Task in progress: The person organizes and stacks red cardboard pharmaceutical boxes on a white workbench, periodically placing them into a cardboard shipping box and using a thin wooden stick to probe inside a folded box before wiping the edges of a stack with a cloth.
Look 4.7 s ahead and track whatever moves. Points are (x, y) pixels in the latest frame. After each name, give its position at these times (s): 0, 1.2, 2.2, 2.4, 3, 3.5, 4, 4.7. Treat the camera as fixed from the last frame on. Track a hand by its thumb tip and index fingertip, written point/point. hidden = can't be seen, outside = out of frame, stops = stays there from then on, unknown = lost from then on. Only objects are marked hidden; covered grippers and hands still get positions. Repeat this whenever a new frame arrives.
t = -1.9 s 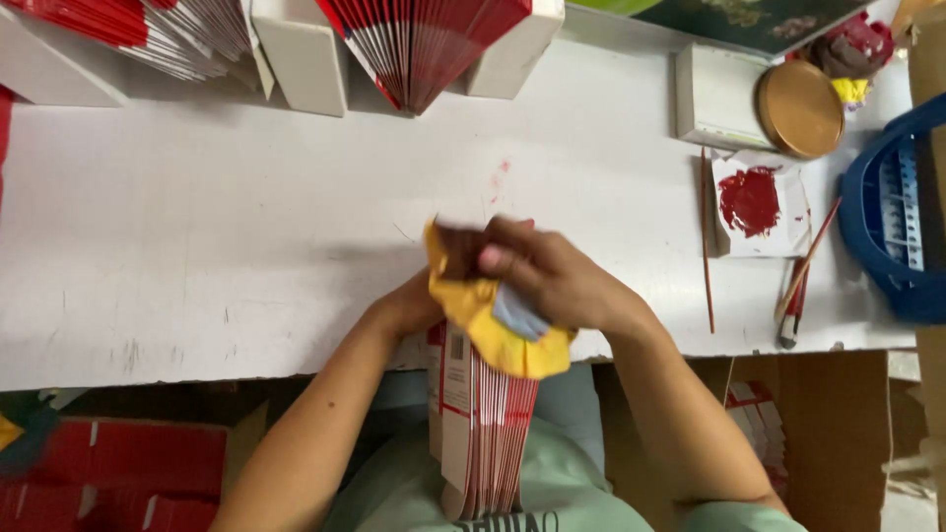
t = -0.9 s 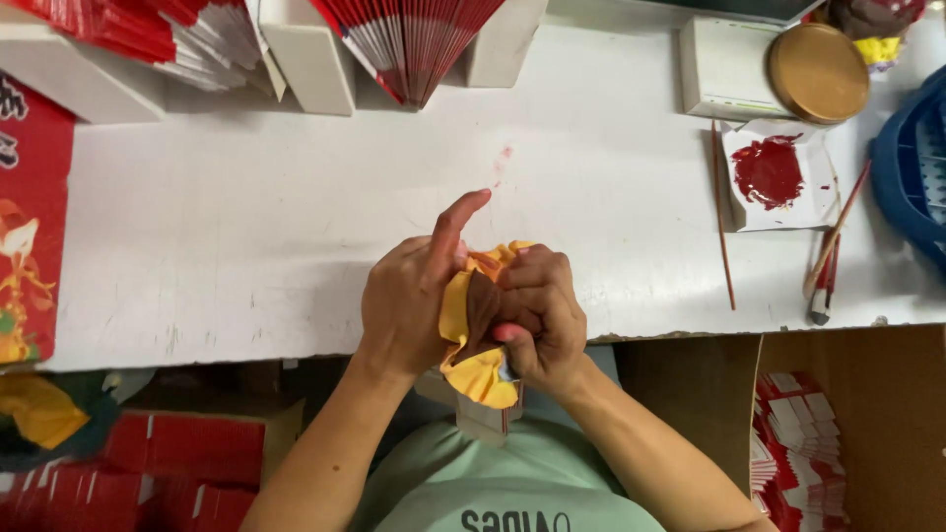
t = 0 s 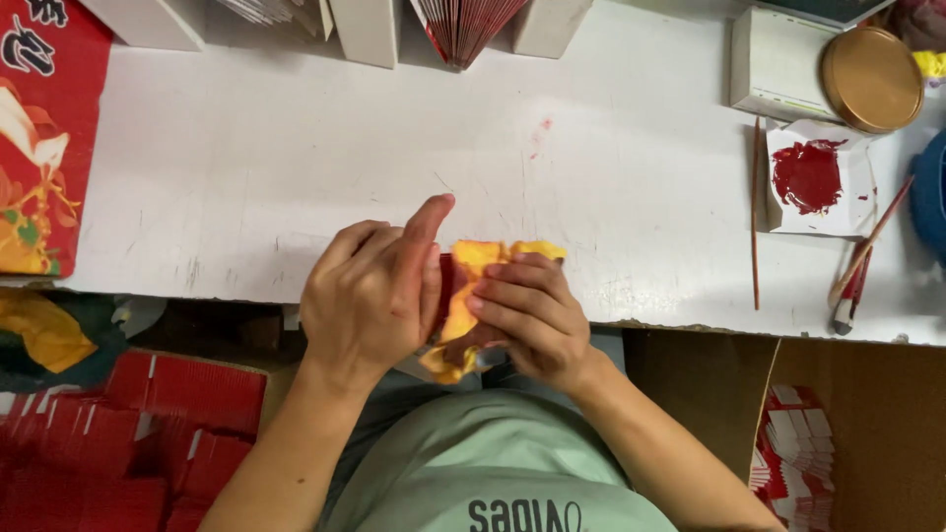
stack of flat red cartons: (443, 303) (485, 322) (485, 305) (486, 301) (473, 309) (473, 256) (480, 272) (475, 201)
red-stained yellow cloth: (476, 303) (539, 273) (529, 314) (617, 278) (570, 179) (570, 179) (570, 179) (607, 172)
left hand: (428, 240)/(440, 191) (490, 244)/(498, 210) (479, 237)/(494, 211) (468, 232)/(483, 213) (422, 219)/(446, 195) (383, 316)/(413, 174) (491, 290)/(446, 217) (470, 245)/(396, 192)
right hand: (472, 340)/(473, 303) (557, 276)/(562, 255) (546, 342)/(551, 317) (670, 275)/(654, 268) (723, 172)/(745, 136) (536, 297)/(507, 176) (532, 269)/(497, 215) (660, 169)/(676, 137)

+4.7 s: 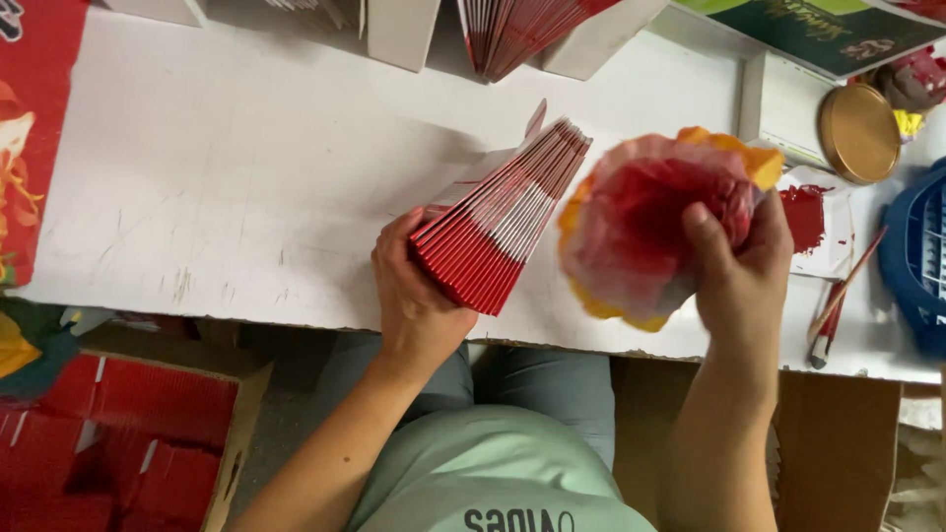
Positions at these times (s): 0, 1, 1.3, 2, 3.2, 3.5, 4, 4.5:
stack of flat red cartons: (495, 225) (519, 185) (498, 240) (493, 235) (542, 187) (543, 185) (511, 238) (503, 241)
red-stained yellow cloth: (658, 222) (456, 295) (592, 308) (571, 311) (460, 279) (445, 277) (674, 296) (598, 307)
left hand: (481, 267)/(415, 211) (502, 280)/(480, 262) (480, 287)/(431, 228) (476, 280)/(426, 227) (502, 297)/(464, 238) (500, 281)/(492, 239) (487, 288)/(446, 238) (480, 283)/(436, 233)
right hand: (687, 212)/(702, 179) (501, 278)/(512, 269) (631, 280)/(652, 264) (607, 303)/(635, 294) (460, 313)/(471, 257) (462, 301)/(470, 234) (662, 256)/(624, 207) (609, 330)/(659, 291)

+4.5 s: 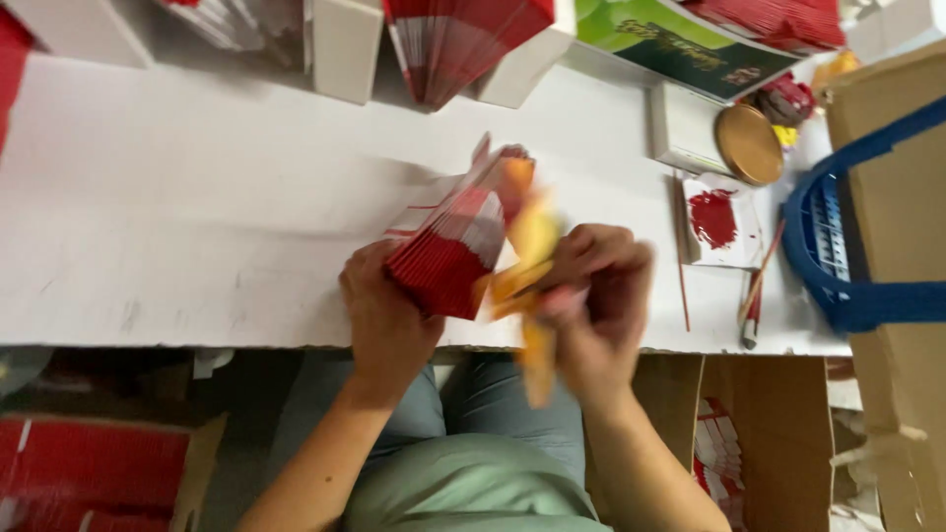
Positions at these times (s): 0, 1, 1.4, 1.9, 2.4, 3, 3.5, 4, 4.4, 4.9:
stack of flat red cartons: (452, 244) (511, 184) (491, 269) (453, 304) (438, 291) (442, 325) (527, 330) (540, 336) (453, 328) (432, 328)
red-stained yellow cloth: (529, 273) (431, 293) (640, 265) (610, 266) stops
left hand: (435, 286)/(388, 240) (454, 304)/(438, 258) (448, 314)/(440, 266) (421, 331)/(388, 269) (429, 353)/(378, 215) (420, 354)/(423, 237) (532, 346)/(612, 293) (518, 402)/(629, 267) (444, 397)/(446, 266) (416, 429)/(359, 239)
right hand: (545, 297)/(584, 260) (431, 282)/(441, 251) (696, 249)/(667, 226) (589, 301)/(665, 220) (514, 311)/(546, 253) (515, 374)/(535, 346) (458, 345)/(480, 297) (526, 392)/(565, 293) (483, 379)/(520, 333) (473, 383)/(502, 302)

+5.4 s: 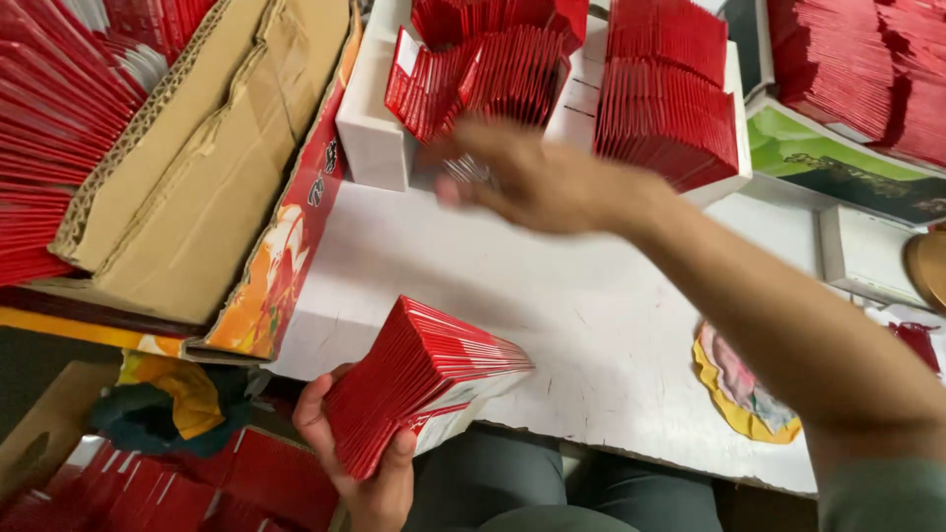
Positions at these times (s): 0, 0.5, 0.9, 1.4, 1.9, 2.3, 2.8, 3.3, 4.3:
stack of flat red cartons: (414, 381) (342, 351) (328, 232) (381, 136) (345, 140) (349, 140) (353, 119) (339, 134) (417, 84)
stack of flat red cartons: (480, 92) (491, 130) (493, 131) (511, 144) (516, 125) (505, 130) (506, 133) (502, 131) (515, 110)
left hand: (403, 436)/(323, 374) (359, 397)/(248, 369) (384, 261)/(270, 263) (424, 160)/(339, 148) (394, 164)/(300, 159) (407, 168)/(323, 159) (404, 146)/(313, 134) (393, 161)/(304, 158) (472, 118)/(376, 69)
right hand: (441, 199)/(427, 163) (414, 128)/(421, 109) (453, 154)/(451, 118) (489, 180)/(467, 101) (486, 185)/(468, 133) (484, 187)/(449, 145) (488, 191)/(455, 144) (488, 189)/(459, 142) (508, 172)/(514, 77)

